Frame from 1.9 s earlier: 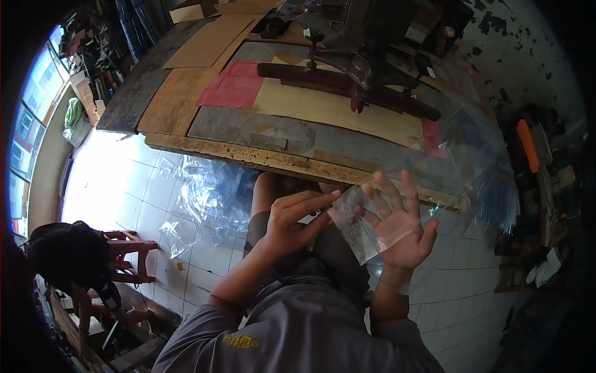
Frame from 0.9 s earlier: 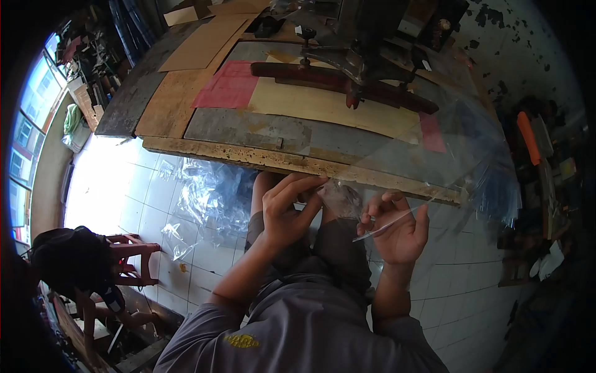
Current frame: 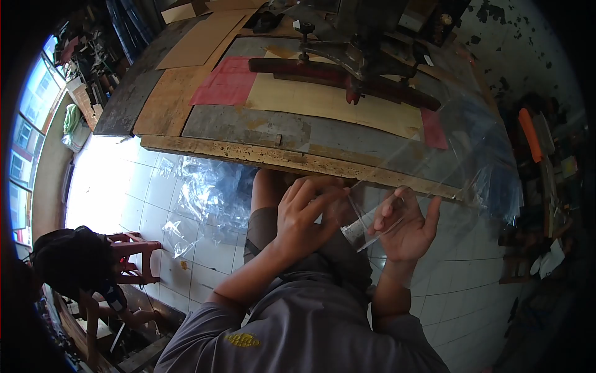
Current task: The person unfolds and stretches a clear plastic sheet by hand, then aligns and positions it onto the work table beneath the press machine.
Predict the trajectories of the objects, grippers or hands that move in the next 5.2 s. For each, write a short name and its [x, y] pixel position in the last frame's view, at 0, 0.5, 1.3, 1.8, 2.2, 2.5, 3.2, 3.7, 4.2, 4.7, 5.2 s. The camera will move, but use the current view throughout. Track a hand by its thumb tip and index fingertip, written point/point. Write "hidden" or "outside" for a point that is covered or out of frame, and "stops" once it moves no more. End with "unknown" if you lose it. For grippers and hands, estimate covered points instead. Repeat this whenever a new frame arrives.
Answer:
clear plastic sheet: [410, 196] [411, 202] [385, 210] [385, 211] [387, 213] [388, 215] [387, 217] [383, 221] [354, 220] [348, 224] [350, 224]
left hand: [335, 207]/[343, 189] [349, 235]/[357, 233] [334, 221]/[322, 217] [328, 212]/[323, 214] [329, 217]/[324, 220] [336, 237]/[331, 236] [340, 225]/[330, 212] [340, 207]/[340, 196] [288, 208]/[279, 206] [272, 206]/[266, 205] [317, 230]/[307, 219]
right hand: [441, 196]/[397, 188] [428, 197]/[389, 183] [378, 204]/[342, 196] [378, 203]/[347, 184] [377, 197]/[357, 169] [388, 190]/[370, 161] [394, 203]/[368, 177] [377, 222]/[358, 190] [443, 204]/[438, 175] [440, 225]/[428, 194] [402, 253]/[351, 234]

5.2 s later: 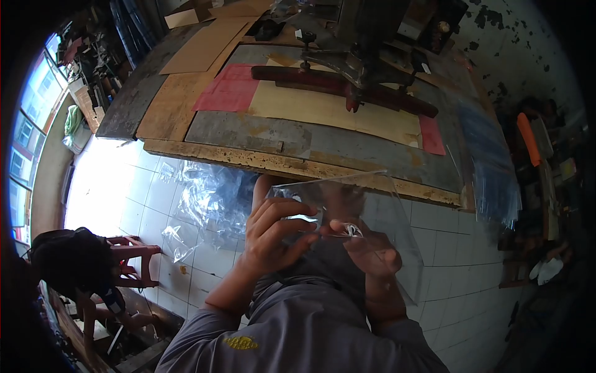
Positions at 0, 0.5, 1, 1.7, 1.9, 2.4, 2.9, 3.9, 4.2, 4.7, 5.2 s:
clear plastic sheet: [349, 228] [230, 217] [164, 238] [142, 209] [145, 176] [165, 181] [165, 181] hidden hidden hidden hidden
left hand: [318, 233]/[308, 223] [163, 225]/[161, 223] [147, 227]/[146, 226] [132, 194]/[132, 196] [144, 159]/[144, 156] [255, 251]/[251, 251] [230, 238]/[223, 239] [271, 173]/[261, 150] [271, 172]/[263, 150] stops
right hand: [400, 255]/[350, 236] [299, 264]/[282, 251] [334, 222]/[332, 205] [373, 194]/[386, 177] [371, 197]/[386, 176] [372, 191]/[387, 177] [371, 191]/[386, 181] [364, 192]/[378, 185] [376, 198]/[385, 186] [484, 189]/[494, 184] [497, 189]/[497, 186]

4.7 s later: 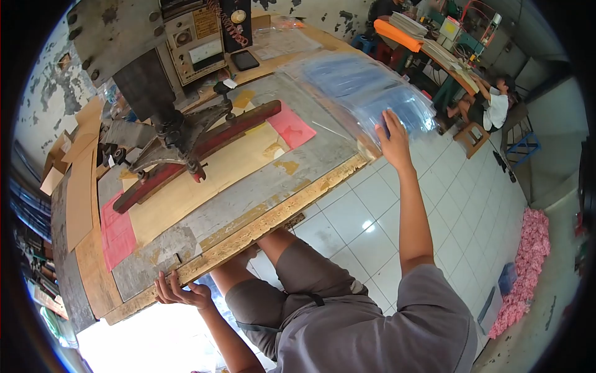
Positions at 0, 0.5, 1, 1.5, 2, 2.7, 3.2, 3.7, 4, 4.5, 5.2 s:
clear plastic sheet: [391, 110] [395, 113] [391, 119] [352, 174] [286, 258] [245, 302] [270, 305] [311, 295] [303, 287] [210, 225] [217, 257]
left hand: [188, 284]/[171, 272] [189, 284]/[171, 273] [188, 283]/[172, 273] [237, 262]/[203, 263] [245, 250]/[231, 245] [158, 326]/[164, 296] [204, 330]/[209, 259] [297, 319]/[277, 290] [241, 296]/[246, 294] [114, 304]/[112, 289] [120, 331]/[117, 308]
right hand: [378, 126]/[385, 113] [390, 118]/[389, 113] [390, 115]/[392, 109] [310, 210]/[309, 199] [305, 300]/[294, 243] [309, 312]/[286, 265] [330, 273]/[334, 263] [321, 258]/[327, 249] [347, 234]/[353, 222] [417, 138]/[415, 123] [427, 136]/[420, 123]

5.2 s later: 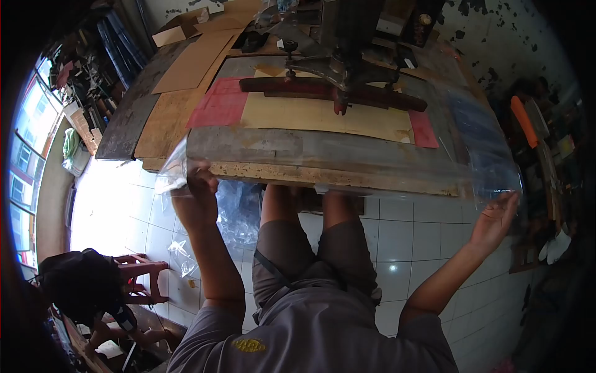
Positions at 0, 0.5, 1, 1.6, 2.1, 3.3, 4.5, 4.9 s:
clear plastic sheet: [340, 168] [354, 240] [372, 257] [376, 263] [375, 265] [357, 250] [354, 257] [353, 258]
left hand: [169, 169]/[184, 151] [207, 236]/[212, 238] [271, 235]/[274, 218] [282, 254]/[283, 271] [284, 275]/[292, 290] [331, 242]/[339, 236] [344, 261]/[347, 249] [327, 255]/[325, 246]
right hand: [515, 201]/[515, 190] [520, 222]/[525, 209] [526, 226]/[539, 197] [526, 231]/[534, 211] [502, 254]/[506, 251] [401, 240]/[395, 245] [362, 252]/[362, 238] [377, 237]/[377, 226]

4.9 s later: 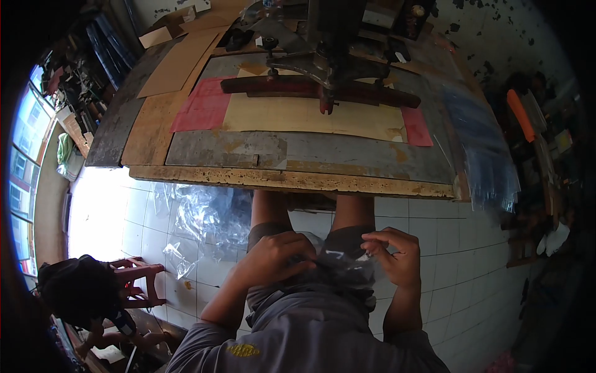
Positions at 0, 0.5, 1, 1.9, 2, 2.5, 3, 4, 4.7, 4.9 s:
clear plastic sheet: [340, 269] [343, 291] [340, 305] [337, 184] [336, 181] [338, 173] [334, 175] [336, 179] [340, 186] [339, 188]
left hand: [313, 265]/[311, 256] [311, 278]/[311, 272] [306, 295]/[302, 289] [281, 144]/[274, 131] [281, 146]/[273, 133] [281, 147]/[274, 136] [279, 147]/[278, 128] [280, 151]/[279, 131] [285, 161]/[285, 142] [284, 162]/[284, 142]
right hand: [365, 246]/[365, 235] [381, 266]/[376, 258] [384, 282]/[380, 274] [398, 140]/[393, 143] [397, 143]/[392, 146] [403, 143]/[397, 148] [406, 143]/[398, 145] [406, 157]/[401, 152] [403, 165]/[405, 172] [401, 168]/[405, 172]

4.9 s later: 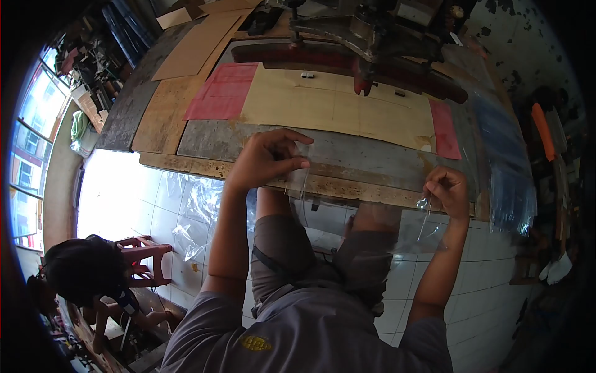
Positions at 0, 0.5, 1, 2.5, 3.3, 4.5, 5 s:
left hand: [306, 165]/[306, 142] [305, 162]/[305, 141] [305, 162]/[304, 141] [305, 162]/[305, 141] [302, 153]/[305, 138] [300, 148]/[302, 136] [299, 141]/[299, 126]
right hand: [428, 183]/[432, 187] [431, 183]/[434, 185] [429, 182]/[433, 182] [429, 179]/[437, 176] [431, 179]/[437, 175] [431, 181]/[437, 173] [436, 162]/[436, 156]

